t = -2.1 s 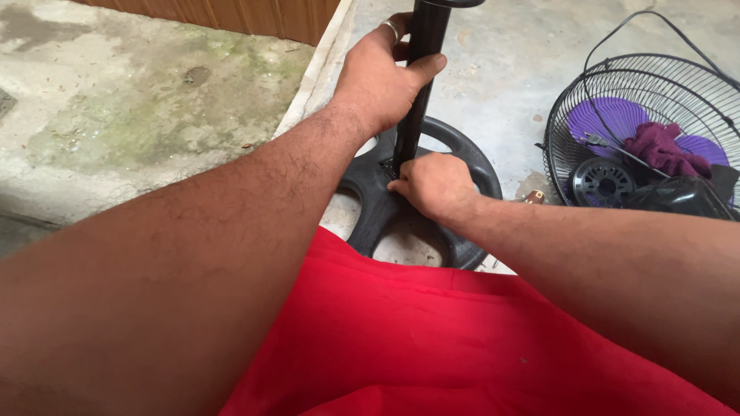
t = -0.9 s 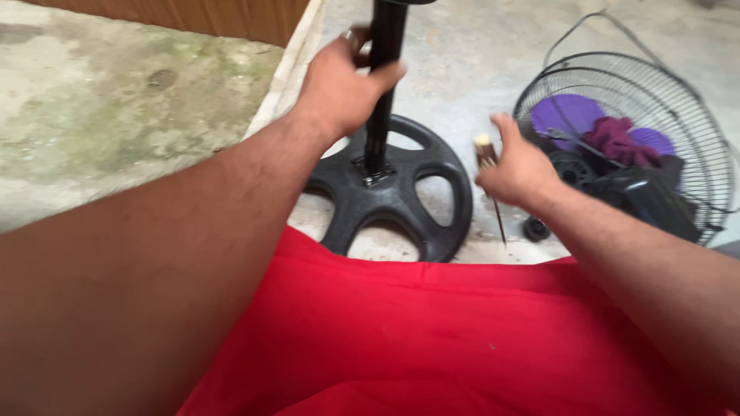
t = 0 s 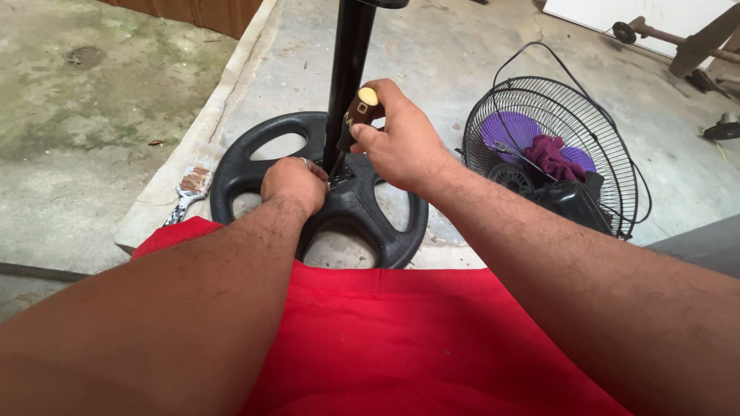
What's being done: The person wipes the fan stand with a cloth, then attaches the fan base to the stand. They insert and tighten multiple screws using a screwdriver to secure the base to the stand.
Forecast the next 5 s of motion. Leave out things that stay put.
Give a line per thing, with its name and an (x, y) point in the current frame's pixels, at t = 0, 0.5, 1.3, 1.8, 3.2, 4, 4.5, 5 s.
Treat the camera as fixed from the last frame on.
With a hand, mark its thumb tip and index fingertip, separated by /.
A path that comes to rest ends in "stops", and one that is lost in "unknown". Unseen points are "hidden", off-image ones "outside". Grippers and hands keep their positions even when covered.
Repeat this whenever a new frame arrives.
screwdriver with brown and black handle: (354, 125) (350, 124) (342, 131) (340, 139) (349, 129) (346, 133) (343, 141) (339, 135)
left hand: (325, 189)/(324, 183) (323, 188)/(324, 182) (339, 175)/(329, 170) (345, 168)/(329, 158) (342, 167)/(334, 156) (345, 171)/(334, 160) (350, 167)/(334, 152) (350, 166)/(338, 145)
right hand: (357, 127)/(360, 98) (352, 128)/(359, 102) (329, 129)/(362, 95) (322, 121)/(366, 114) (340, 130)/(355, 96) (345, 140)/(366, 113) (345, 134)/(367, 105) (345, 142)/(345, 104)

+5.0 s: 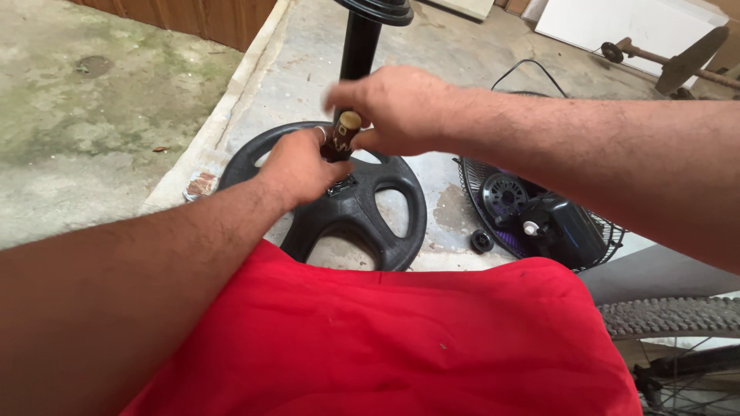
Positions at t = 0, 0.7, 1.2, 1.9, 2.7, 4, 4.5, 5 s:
screwdriver with brown and black handle: (341, 140) (341, 148) (340, 154) (343, 145) (358, 140) (341, 153) (347, 138) (343, 136)
right hand: (347, 146)/(346, 110) (351, 146)/(356, 117) (352, 146)/(335, 124) (346, 144)/(335, 121) (356, 147)/(341, 108) (348, 148)/(336, 129) (342, 149)/(344, 111) (350, 142)/(342, 117)

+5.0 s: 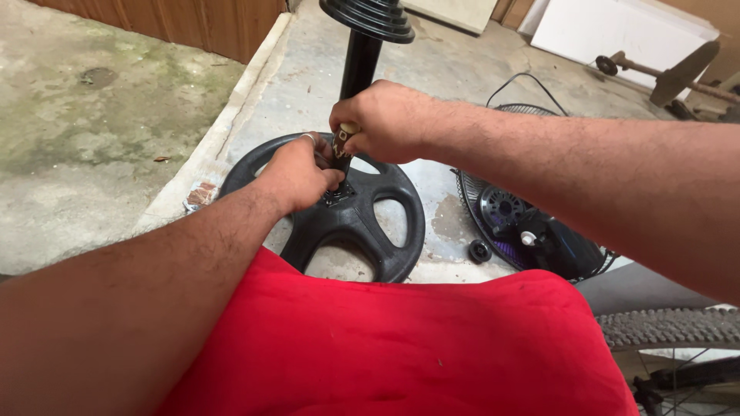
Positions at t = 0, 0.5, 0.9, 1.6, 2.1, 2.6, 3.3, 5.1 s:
screwdriver with brown and black handle: (342, 147) (424, 148) (482, 229) (461, 287) (478, 268) (462, 257) stops
black fan stand with round spoked base: (336, 198) (343, 196) (341, 186) (339, 184) (350, 189) (346, 185) (354, 193) (354, 193)
black ribbed cone collar: (368, 17) (368, 17) (368, 17) (368, 17) (368, 17) (368, 17) (355, 167) hidden
left hand: (338, 180)/(329, 162) (329, 211)/(309, 186) (339, 236)/(279, 179) (315, 224)/(283, 160) (302, 202)/(295, 165) (335, 198)/(303, 188) (323, 165)/(320, 170) (395, 41)/(384, 46)
right hand: (348, 155)/(340, 132) (430, 136)/(429, 127) (444, 199)/(447, 204) (414, 283)/(423, 283) (442, 245)/(434, 221) (420, 238)/(425, 223) (365, 170)/(359, 172) unknown

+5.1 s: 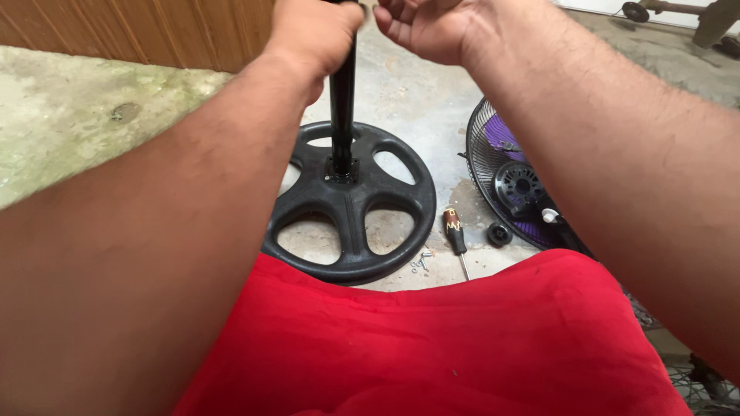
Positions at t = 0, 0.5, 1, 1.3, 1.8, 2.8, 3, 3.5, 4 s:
left hand: (362, 10)/(353, 17) (370, 11)/(363, 14) (354, 22)/(346, 18) (343, 66)/(321, 44) (362, 184)/(357, 187) (376, 233)/(377, 238) (368, 231)/(367, 236) (378, 227)/(381, 231) (349, 208)/(357, 213)

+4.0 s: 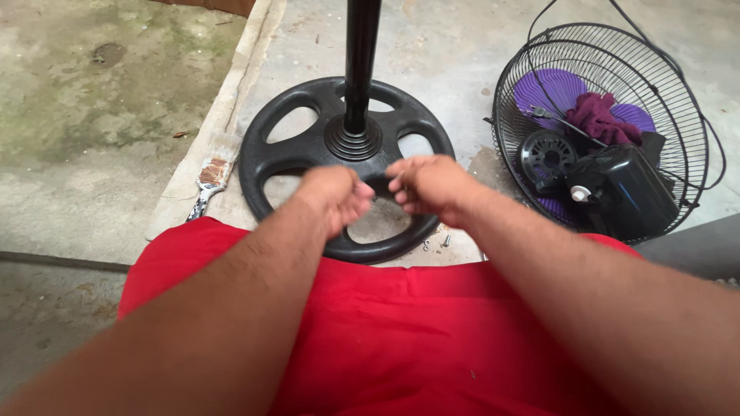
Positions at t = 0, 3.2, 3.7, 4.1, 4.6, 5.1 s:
black ribbed cone collar: (353, 138) outside outside outside outside outside
left hand: (358, 181)/(366, 187) outside outside outside outside outside
right hand: (399, 174)/(387, 173) outside unknown

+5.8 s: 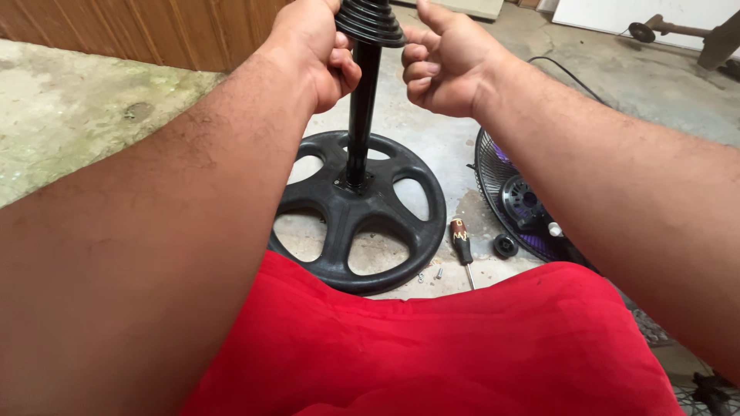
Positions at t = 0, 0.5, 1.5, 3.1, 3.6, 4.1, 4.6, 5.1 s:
black ribbed cone collar: (369, 22) (381, 16) (384, 19) hidden hidden hidden hidden hidden
small silver screw: hidden hidden hidden hidden hidden hidden (406, 163) (391, 175)
left hand: outside/(340, 21) (347, 14)/(342, 30) (352, 2)/(338, 35) (314, 22)/(321, 48) (225, 162)/(234, 188) outside/(340, 33) (330, 163)/(338, 163) (350, 183)/(358, 184)
right hand: outside/(414, 40) outside/(447, 2) outside/(439, 8) unknown

